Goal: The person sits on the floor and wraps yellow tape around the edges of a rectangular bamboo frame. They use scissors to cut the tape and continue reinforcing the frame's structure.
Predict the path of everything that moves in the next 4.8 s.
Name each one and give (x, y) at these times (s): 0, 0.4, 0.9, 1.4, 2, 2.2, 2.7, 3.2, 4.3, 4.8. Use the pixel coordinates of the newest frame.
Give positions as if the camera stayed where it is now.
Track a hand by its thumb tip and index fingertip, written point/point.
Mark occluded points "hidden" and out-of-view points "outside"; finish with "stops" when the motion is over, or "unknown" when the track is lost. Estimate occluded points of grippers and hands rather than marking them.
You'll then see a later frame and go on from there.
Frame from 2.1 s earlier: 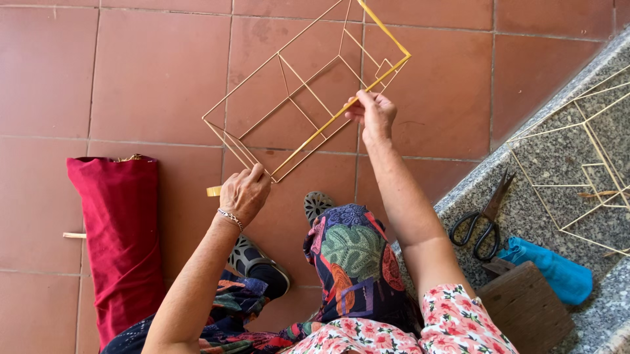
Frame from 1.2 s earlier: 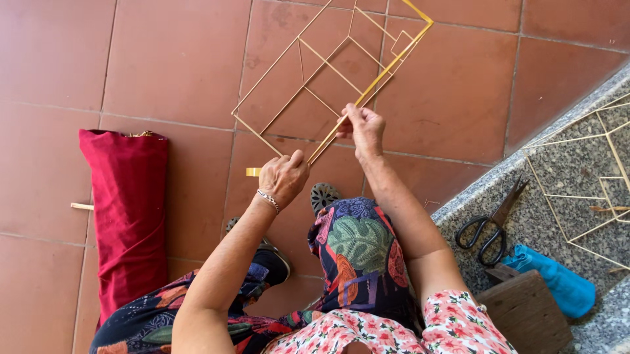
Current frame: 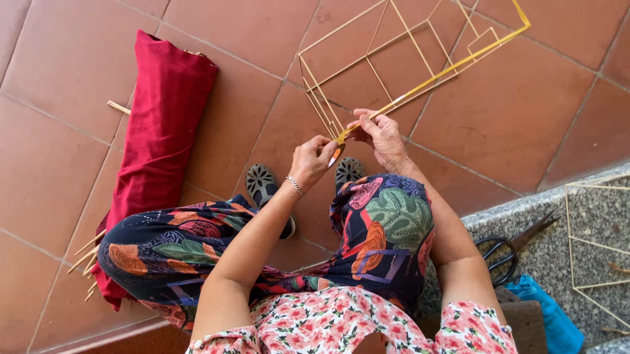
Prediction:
rectangular bamboo frame: (406, 54) (406, 52) (410, 41) (348, 48) (386, 50) (392, 56) (400, 59) (396, 64) (380, 42) (388, 44)
roll of yellow tape: (335, 154) (338, 152) (334, 121) (383, 87) (327, 83) (302, 83) (284, 88) (254, 69) (262, 78) (257, 89)
left hand: (334, 142)/(331, 144) (339, 143)/(329, 154) (317, 126)/(320, 129) (377, 71)/(392, 72) (329, 57)/(328, 69) (314, 60)/(308, 69) (316, 78)/(284, 73) (325, 85)/(317, 82) (332, 95)/(318, 95) (329, 94)/(317, 92)
right hand: (365, 115)/(357, 111) (350, 132)/(359, 128) (367, 74)/(374, 81) (449, 62)/(445, 72) (464, 73)/(472, 66) (471, 78)/(480, 73) (477, 83)/(488, 77) (427, 94)/(436, 84) (379, 75)/(393, 72) (353, 88)/(365, 80)

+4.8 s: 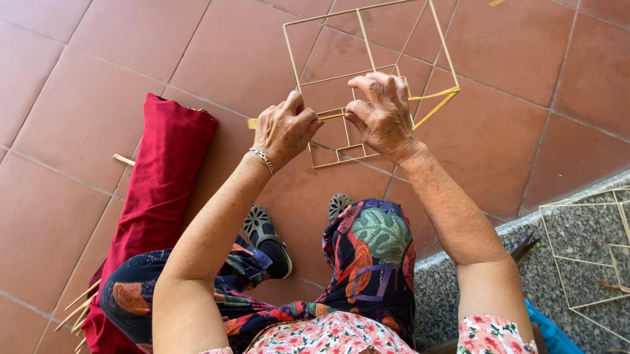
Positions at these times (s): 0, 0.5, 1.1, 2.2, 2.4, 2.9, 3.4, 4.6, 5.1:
rectangular bamboo frame: (369, 79) (379, 76) (377, 77) (339, 83) (358, 89) (422, 106) (428, 111) (394, 101) (410, 106)
roll of yellow tape: (253, 124) (303, 123) (302, 139) (368, 129) (352, 129) (320, 118) (303, 128) (259, 122) (291, 149)
left hand: (320, 124)/(308, 123) (305, 139)/(301, 104) (302, 134)/(296, 132) (374, 120)/(366, 124) (362, 118)/(347, 129) (323, 100)/(320, 110) (325, 126)/(305, 123) (308, 127)/(307, 128) (341, 156)/(337, 154)
right hand: (340, 118)/(351, 111) (324, 115)/(327, 112) (320, 117)/(327, 117) (433, 112)/(439, 118) (446, 125)/(452, 127) (514, 151)/(521, 153) (515, 157)/(522, 161) (497, 125)/(496, 131) (408, 128)/(410, 132)

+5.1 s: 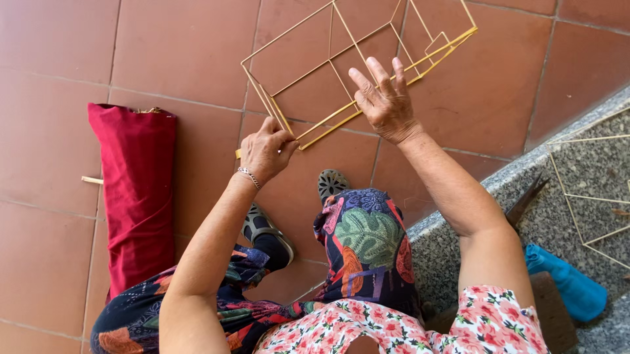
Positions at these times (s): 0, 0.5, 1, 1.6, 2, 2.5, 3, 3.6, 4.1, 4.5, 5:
rectangular bamboo frame: (354, 67) (357, 61) (365, 41) (378, 31) (380, 28) (306, 34) (278, 37) (309, 43) (312, 43) (295, 54) (286, 52)
roll of yellow tape: (239, 153) (242, 150) (245, 141) (284, 143) (296, 138) (266, 85) (280, 92) (209, 131) (189, 128) (174, 125) (184, 129)
left hand: (296, 144)/(291, 143) (297, 140)/(293, 140) (297, 126)/(293, 120) (264, 139)/(271, 145) (291, 131)/(288, 141) (229, 87)/(253, 92) (261, 68)/(274, 87) (230, 110)/(207, 112) (245, 102)/(225, 91) (256, 110)/(238, 111) (239, 118)/(240, 111)
right hand: (359, 93)/(362, 96) (324, 121)/(318, 119) (298, 127)/(293, 115) (299, 120)/(306, 118) (300, 119)/(310, 118) (363, 13)/(370, 19) (379, 41)/(378, 34) (408, 39)/(411, 24) (407, 39)/(422, 12) (340, 78)/(344, 65) (365, 38)/(369, 33)

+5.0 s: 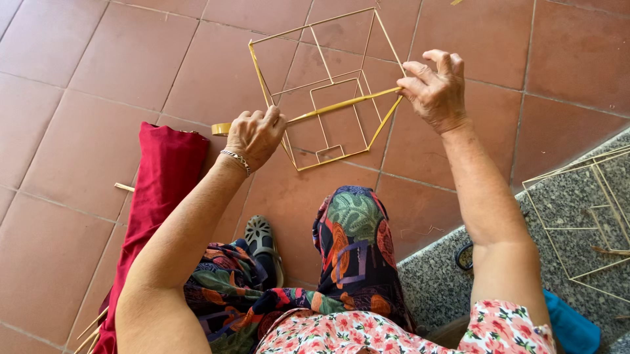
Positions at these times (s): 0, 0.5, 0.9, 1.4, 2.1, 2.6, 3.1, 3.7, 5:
rectangular bamboo frame: (330, 87) (335, 91) (331, 92) (330, 98) (338, 100) (333, 91) (323, 85) (322, 89) (313, 98)
roll of yellow tape: (222, 129) (235, 141) (232, 141) (241, 133) (245, 139) (263, 148) (259, 161) (268, 158) (250, 166)
black scissors: (469, 254) (469, 254) (469, 254) (469, 254) (482, 244) (504, 193) (311, 204) (285, 182) (461, 243)
left hand: (273, 131)/(276, 125) (296, 131)/(292, 131) (294, 130)/(290, 130) (292, 122)/(292, 126) (298, 119)/(297, 124) (275, 127)/(272, 121) (268, 140)/(268, 139) (271, 143)/(270, 142) (262, 143)/(259, 141)
right hand: (398, 91)/(403, 88) (332, 118)/(345, 114) (318, 124)/(322, 117) (405, 167)/(406, 162) (459, 242)/(479, 246) (494, 208)/(492, 198) (353, 213)/(319, 196) (318, 198)/(301, 176) (453, 251)/(460, 253)

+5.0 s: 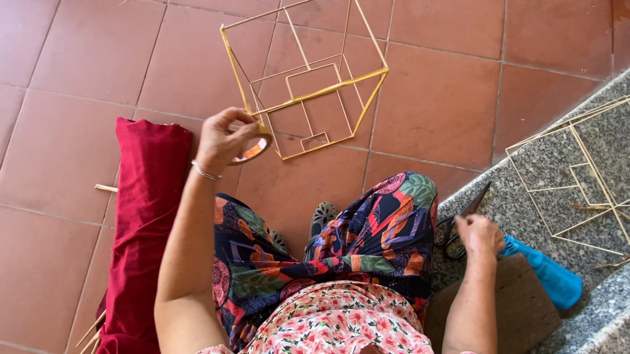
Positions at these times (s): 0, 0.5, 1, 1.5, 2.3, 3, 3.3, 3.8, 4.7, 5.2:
rectangular bamboo frame: (307, 74) (309, 89) (316, 96) (354, 94) (324, 99) (376, 91) (362, 97) (340, 110) (333, 106) (333, 107)
roll of yellow tape: (248, 148) (235, 145) (241, 139) (303, 109) (316, 59) (301, 173) (325, 180) (343, 183) (343, 164) (335, 169)
black scissors: (465, 214) (473, 240) stops
left hand: (258, 124)/(255, 123) (237, 119)/(235, 119) (243, 113)/(239, 114) (314, 79)/(304, 79) (318, 9)/(317, 17) (305, 152)/(304, 153) (334, 160)/(333, 160) (346, 182)/(349, 178) (342, 169)/(342, 164) (331, 164)/(333, 167)
right hand: (457, 222)/(464, 225) (384, 139)/(396, 113) (368, 137)/(380, 123) (324, 181)/(330, 157) (324, 180)/(328, 188) (411, 127)/(403, 129) (404, 129)/(411, 120) (357, 180)/(358, 174) (384, 151)/(390, 156) (385, 149)/(395, 141)

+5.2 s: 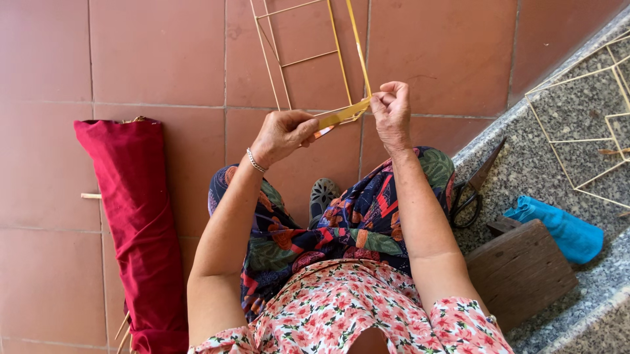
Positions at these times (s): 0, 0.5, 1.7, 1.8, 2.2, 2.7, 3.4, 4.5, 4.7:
rectangular bamboo frame: (310, 54) (334, 53) (269, 68) (266, 69) (255, 70) (254, 80) (291, 66) (343, 56) (344, 57)
roll of yellow tape: (320, 127) (292, 122) (295, 162) (305, 158) (334, 137) (325, 147) (320, 116) (225, 117) (230, 115)
left hand: (314, 121)/(317, 124) (301, 119)/(283, 122) (344, 147)/(337, 150) (356, 135)/(345, 140) (334, 153)/(324, 120) (334, 172)/(326, 169) (328, 127)/(318, 124) (246, 102)/(222, 103) (250, 104)/(228, 104)
right hand: (373, 97)/(384, 87) (390, 91)/(400, 90) (377, 89)/(369, 70) (373, 89)/(376, 65) (348, 113)/(343, 117) (347, 101)/(345, 112) (387, 94)/(390, 84) (442, 86)/(450, 82) (443, 86)/(451, 83)

